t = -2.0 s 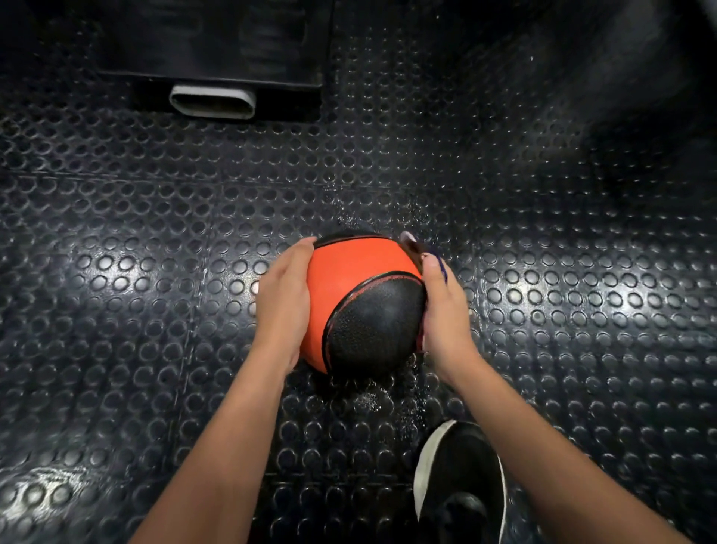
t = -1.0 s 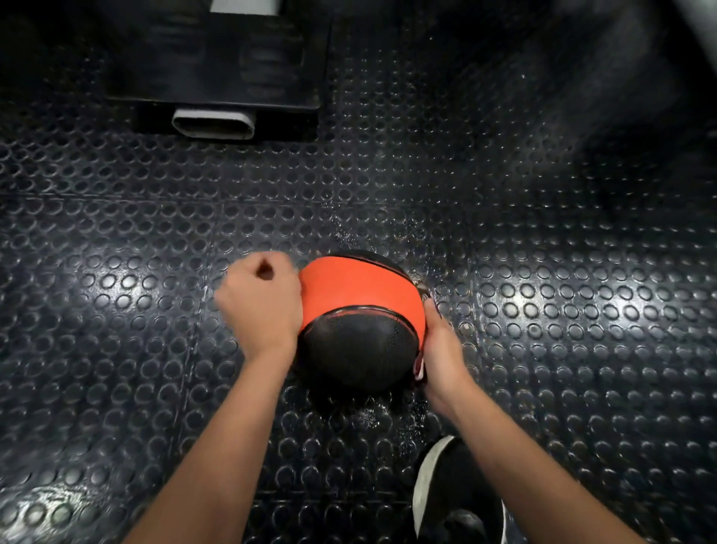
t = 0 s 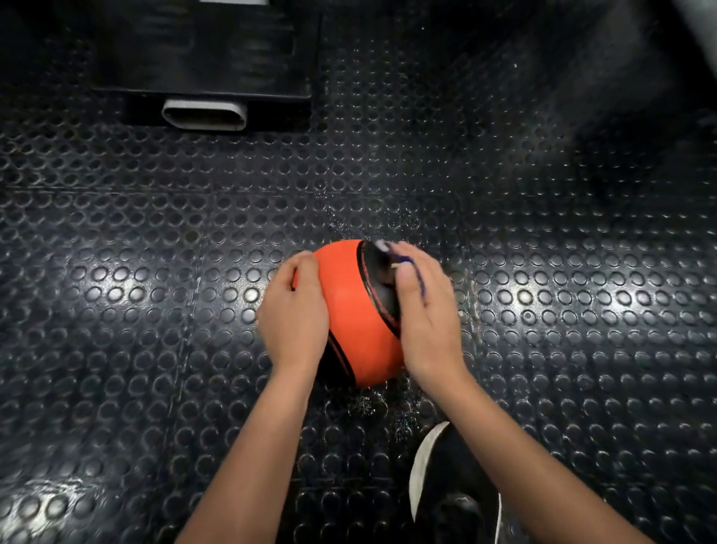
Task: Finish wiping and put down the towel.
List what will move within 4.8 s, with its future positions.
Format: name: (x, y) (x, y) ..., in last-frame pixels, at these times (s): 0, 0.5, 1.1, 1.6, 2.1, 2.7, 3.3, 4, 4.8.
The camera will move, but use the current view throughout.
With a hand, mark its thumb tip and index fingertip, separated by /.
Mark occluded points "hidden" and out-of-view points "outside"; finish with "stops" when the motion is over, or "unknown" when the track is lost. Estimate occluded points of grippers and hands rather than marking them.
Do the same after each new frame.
orange and black medicine ball: (358, 313) (359, 305) (360, 307) (364, 316) (368, 315) (376, 293) (373, 291) (362, 295) (367, 296)
blue patterned towel: (401, 267) (400, 257) (403, 254) (410, 250) (429, 271) (443, 316) (440, 279) (431, 275) (429, 277)
left hand: (300, 251)/(322, 258) (307, 236)/(329, 258) (322, 231)/(338, 255) (338, 229)/(350, 227) (298, 286)/(303, 267) (325, 224)/(344, 236) (328, 215)/(347, 238) (296, 266)/(302, 258) (312, 235)/(328, 222)
right hand: (405, 263)/(387, 247) (406, 247)/(389, 235) (408, 244)/(390, 236) (413, 235)/(391, 245) (435, 252)/(410, 260) (436, 254)/(407, 273) (448, 236)/(417, 244) (445, 235)/(416, 242) (425, 232)/(403, 243)

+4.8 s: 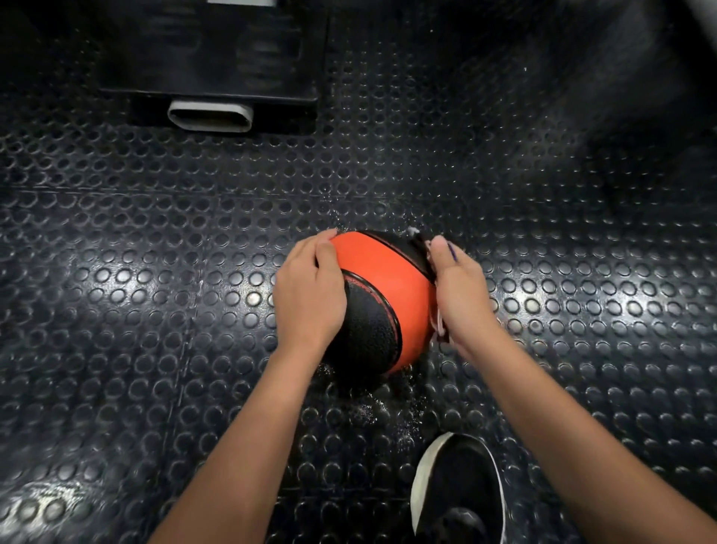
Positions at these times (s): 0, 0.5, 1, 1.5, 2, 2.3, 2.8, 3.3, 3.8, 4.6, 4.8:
blue patterned towel: (435, 286) (426, 261) (430, 270) (421, 257) (427, 305) (427, 280) (428, 279) (432, 256) (440, 322) (419, 246) (448, 307)
left hand: (315, 242)/(332, 228) (327, 226)/(345, 219) (338, 227)/(356, 220) (345, 225)/(367, 227) (294, 258)/(303, 237) (293, 254)/(310, 235) (307, 244)/(327, 230) (304, 227)/(320, 221) (305, 246)/(325, 264) (307, 249)/(329, 278) (312, 239)/(335, 271)
right hand: (432, 240)/(409, 250) (427, 232)/(406, 239) (435, 237)/(408, 248) (414, 234)/(391, 243) (447, 260)/(418, 263) (429, 259)/(407, 262) (424, 245)/(399, 265) (414, 231)/(398, 234) (455, 273)/(433, 275) (424, 232)/(401, 234) (425, 237)/(404, 263)

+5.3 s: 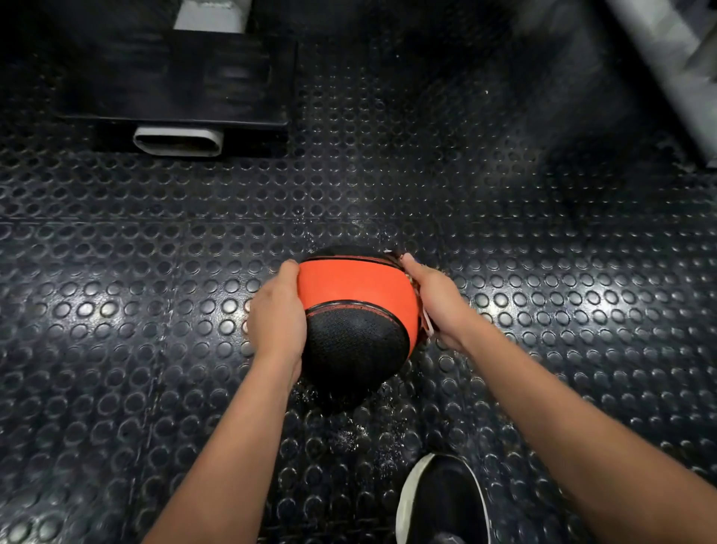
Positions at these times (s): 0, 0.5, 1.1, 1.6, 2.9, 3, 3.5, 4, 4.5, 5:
orange and black medicine ball: (354, 320) (351, 323) (345, 326) (327, 332) (315, 260) (310, 260) (311, 282) (328, 334) (334, 323) (332, 320)
blue patterned towel: (421, 307) (419, 305) (382, 257) (393, 266) (385, 270) (368, 242) (378, 292) (363, 285) (358, 269) (384, 339)
left hand: (287, 258)/(313, 288) (294, 257)/(315, 289) (291, 259)/(307, 291) (241, 296)/(256, 313) (260, 191)/(267, 210) (260, 191)/(269, 208) (255, 208)/(271, 233) (264, 271)/(295, 266) (269, 278)/(290, 260) (266, 284)/(276, 274)
right hand: (401, 253)/(381, 274) (391, 247)/(377, 273) (382, 239)/(363, 267) (355, 246)/(350, 269) (365, 201)/(355, 228) (357, 183)/(341, 200) (375, 233)/(360, 246) (363, 249)/(340, 243) (348, 247)/(329, 251) (402, 271)/(382, 283)

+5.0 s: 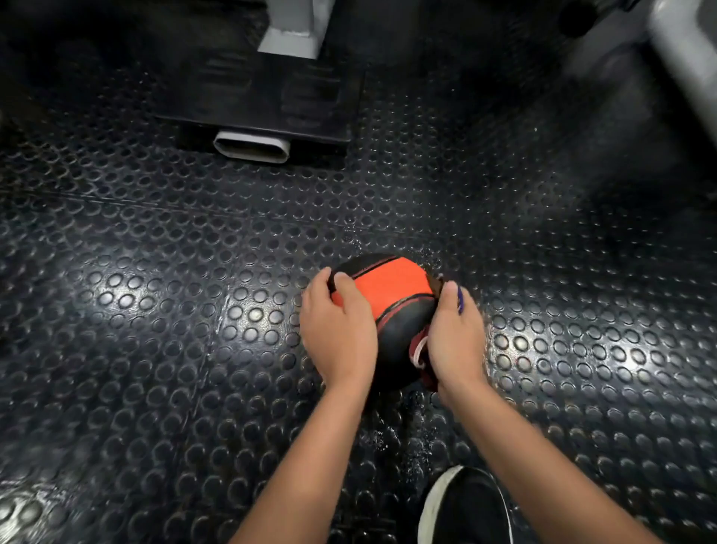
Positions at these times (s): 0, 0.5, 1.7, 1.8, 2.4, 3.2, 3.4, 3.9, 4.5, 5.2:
orange and black medicine ball: (383, 319) (381, 314) (388, 304) (383, 306) (376, 315) (378, 336) (385, 341) (376, 332) (378, 326) (371, 324)
blue patterned towel: (427, 343) (408, 261) (446, 315) (443, 320) (426, 275) (429, 282) (445, 337) (433, 398) (443, 320) (403, 270)
left hand: (330, 278)/(336, 270) (330, 248)/(346, 266) (341, 232)/(356, 258) (338, 234)/(354, 258) (348, 245)/(356, 245) (340, 278)/(351, 267) (349, 284)/(358, 270) (316, 290)/(321, 276) (325, 271)/(344, 255) (325, 266)/(344, 253)
right hand: (452, 282)/(429, 291) (404, 246)/(390, 239) (432, 262)/(411, 280) (435, 257)/(415, 271) (430, 259)/(412, 250) (427, 273)/(411, 267) (433, 285)/(410, 298) (451, 329)/(426, 346) (434, 274)/(410, 275) (402, 269)/(381, 262)

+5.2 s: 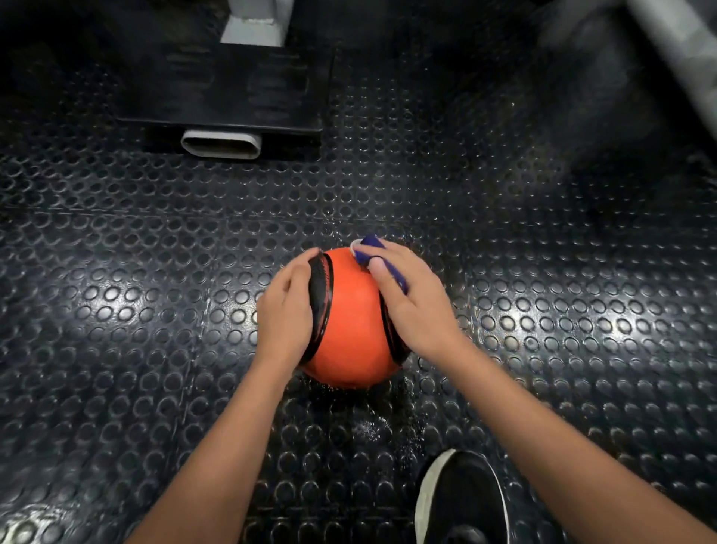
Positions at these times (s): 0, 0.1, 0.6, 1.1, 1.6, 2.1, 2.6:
blue patterned towel: (379, 260) (407, 267) (400, 261) (428, 337) (464, 340) (516, 277) (494, 313)
left hand: (299, 262)/(319, 247) (306, 264)/(324, 247) (322, 263)/(339, 245) (313, 260)/(332, 245) stops
right hand: (376, 259)/(356, 254) (401, 256)/(381, 259) (403, 256)/(382, 248) (424, 287)/(388, 305) (471, 324)/(448, 321) (522, 288)/(529, 257) (470, 308)/(469, 293)

